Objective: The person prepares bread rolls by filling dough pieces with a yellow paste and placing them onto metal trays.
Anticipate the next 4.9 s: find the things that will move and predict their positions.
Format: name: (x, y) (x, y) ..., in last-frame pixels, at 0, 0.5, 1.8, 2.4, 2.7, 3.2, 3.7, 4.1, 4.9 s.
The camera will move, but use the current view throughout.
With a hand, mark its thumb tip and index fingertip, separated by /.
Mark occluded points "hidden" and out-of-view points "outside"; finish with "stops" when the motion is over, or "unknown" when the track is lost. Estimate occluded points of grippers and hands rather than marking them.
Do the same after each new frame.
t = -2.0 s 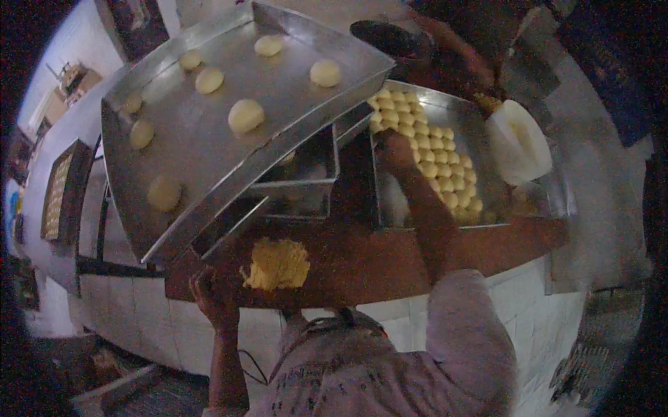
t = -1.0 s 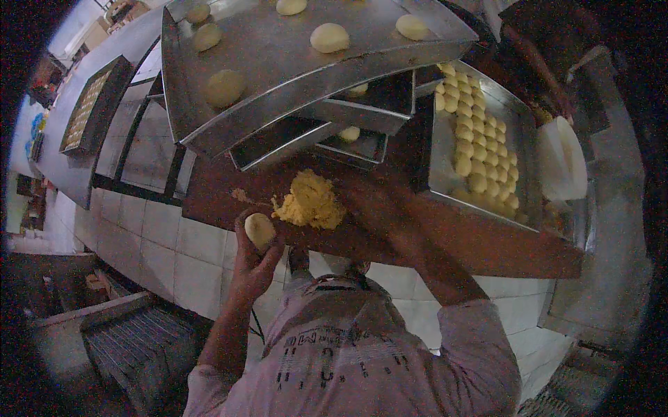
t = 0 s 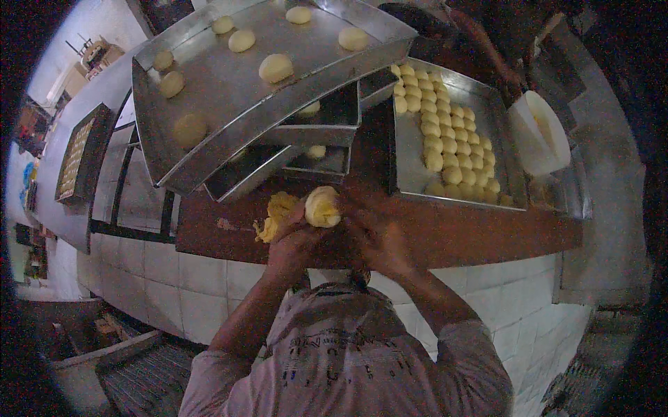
pale dough ball: (323, 206) (313, 212) (316, 238) (299, 214) (315, 231) outside (285, 8) (273, 0) hidden
left hand: (321, 235)/(318, 208) (306, 194)/(316, 191) (315, 199)/(330, 204) (334, 213)/(315, 192) (328, 230)/(312, 203) (251, 233)/(235, 222) (262, 239)/(245, 227) (251, 234)/(245, 232) (423, 291)/(441, 285)
right hand: (336, 236)/(335, 208) (332, 239)/(326, 220) (337, 249)/(330, 232) (332, 211)/(332, 191) (310, 246)/(283, 219) outside (298, 17)/(291, 5) (438, 34)/(458, 13) (408, 347)/(455, 327)

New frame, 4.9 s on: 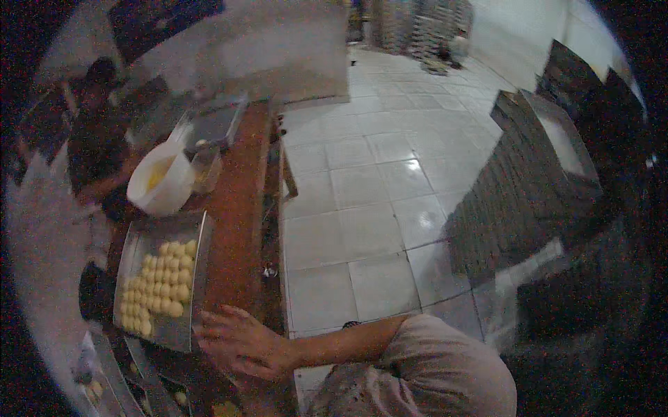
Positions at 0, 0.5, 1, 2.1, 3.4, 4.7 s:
rectangular metal baking tray: (558, 141) (558, 141) (558, 152) hidden outside outside
left hand: (211, 338)/(223, 314) (296, 323)/(299, 314) (394, 296)/(386, 297) (403, 329)/(391, 325) outside outside
right hand: (234, 357)/(207, 330) (469, 278)/(477, 266) (540, 152)/(546, 153) (544, 83)/(540, 75) outside (136, 298)/(134, 305)

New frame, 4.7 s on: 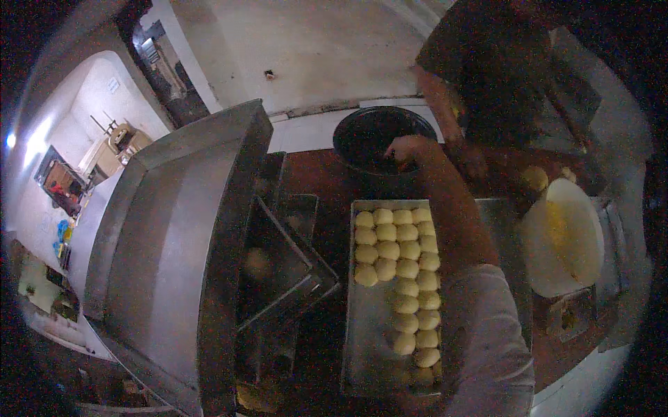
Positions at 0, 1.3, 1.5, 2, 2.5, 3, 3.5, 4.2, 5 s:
rectangular metal baking tray: (172, 266) (174, 264) (169, 263) (155, 267) (156, 271) (160, 255) stops
red-handled pastry brush: (401, 161) (175, 244) (165, 321) (152, 189) (83, 280) (393, 98) (380, 137) hidden hidden
pale dough ball: (365, 275) (365, 275) (365, 275) (365, 275) (365, 275) (365, 275) (365, 275) (316, 320) (228, 397)
left hand: (213, 378)/(203, 375) (122, 340)/(111, 331) (130, 343)/(117, 330) (142, 351)/(131, 340) (126, 337)/(115, 323) (119, 343)/(103, 328) (154, 414)/(134, 392) (227, 408)/(231, 385) (223, 404)/(229, 392)
right hand: (402, 166)/(389, 160) (188, 296)/(200, 276) (143, 287)/(152, 277) (151, 201)/(155, 198) (82, 293)/(92, 280) (393, 85)/(409, 83) (367, 157)/(370, 151) (321, 355)/(323, 321) (297, 397)/(283, 384)

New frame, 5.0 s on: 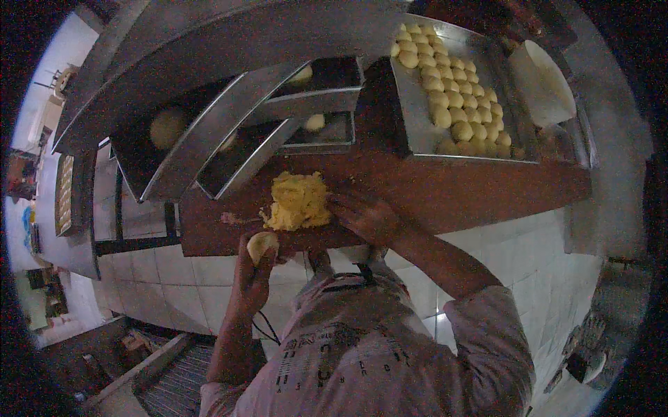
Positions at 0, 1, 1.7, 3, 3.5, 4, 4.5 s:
pale dough ball: (262, 247) (465, 187) (395, 210) (349, 202) outside outside outside
pale dough ball: (441, 118) (441, 118) (441, 118) (441, 118) (441, 118) (441, 118) (446, 102)
left hand: (264, 251)/(264, 237) (456, 205)/(462, 180) (379, 197)/(375, 174) (376, 191)/(363, 161) (172, 59)/(149, 40) unknown
right hand: (343, 219)/(328, 204) (456, 191)/(473, 166) (412, 213)/(415, 199) (376, 236)/(366, 195) outside (519, 95)/(512, 79) (448, 117)/(449, 107)

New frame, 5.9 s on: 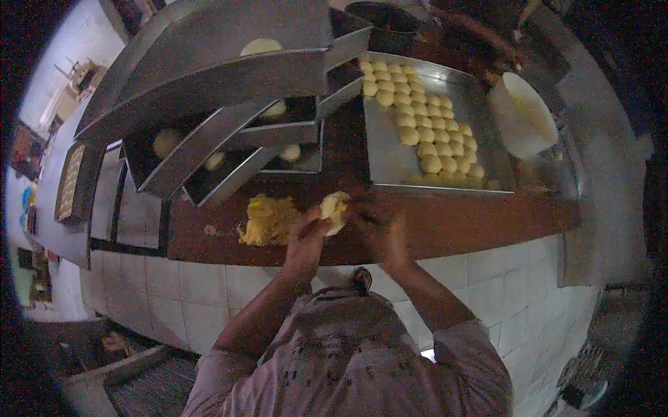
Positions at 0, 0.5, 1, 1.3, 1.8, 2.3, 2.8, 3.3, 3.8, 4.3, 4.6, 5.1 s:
pale dough ball: (334, 212) (339, 207) (341, 224) (327, 231) (346, 238) (319, 240) (303, 212) (187, 40) (188, 86) (181, 87) (190, 69) (190, 69)
pale dough ball: (430, 164) (430, 164) (430, 164) (430, 164) (430, 164) (430, 164) (430, 164) (430, 164) (430, 164) (430, 164) (440, 156) (273, 255)
left hand: (330, 233)/(325, 216) (333, 231)/(322, 212) (350, 228)/(348, 211) (337, 214)/(341, 204) (355, 231)/(352, 211) (336, 193)/(333, 175) (330, 217)/(319, 185) (119, 116)/(96, 96) (143, 59)/(131, 47) (143, 47)/(137, 39) (122, 121)/(120, 109) (266, 246)/(274, 242)
right hand: (351, 231)/(349, 211) (351, 217)/(354, 188) (355, 220)/(352, 206) (352, 229)/(350, 217) (359, 224)/(358, 214) (337, 254)/(334, 248) (329, 230)/(325, 190) (165, 56)/outside outside (435, 171)/(440, 164) (431, 155)/(437, 147) (325, 212)/(322, 206)

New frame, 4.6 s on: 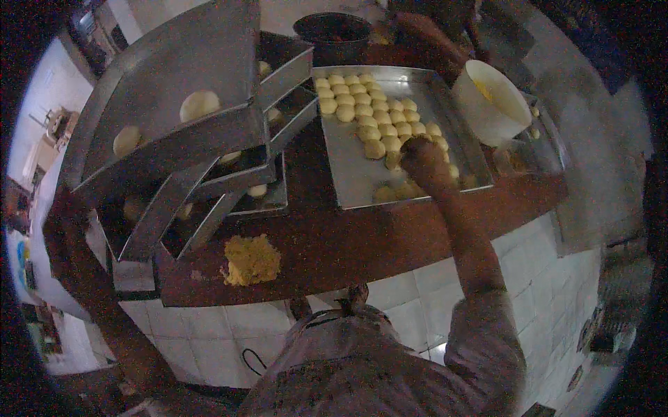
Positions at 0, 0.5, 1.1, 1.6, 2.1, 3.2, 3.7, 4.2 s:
pale dough ball: (410, 164) (255, 304) (218, 279) (303, 236) (285, 251) (286, 270) (276, 288) (253, 263)
left hand: (73, 209)/(70, 194) (247, 295)/(256, 287) (231, 284)/(225, 265) (306, 244)/(305, 231) (296, 264)/(289, 237) (295, 253)/(290, 245) (265, 236)/(295, 228) (306, 252)/(285, 227)
right hand: (401, 162)/(406, 152) (299, 249)/(295, 243) (290, 246)/(284, 235) (325, 243)/(322, 224) (301, 249)/(297, 221) (307, 264)/(306, 252) (296, 292)/(290, 287) (295, 254)/(291, 245)

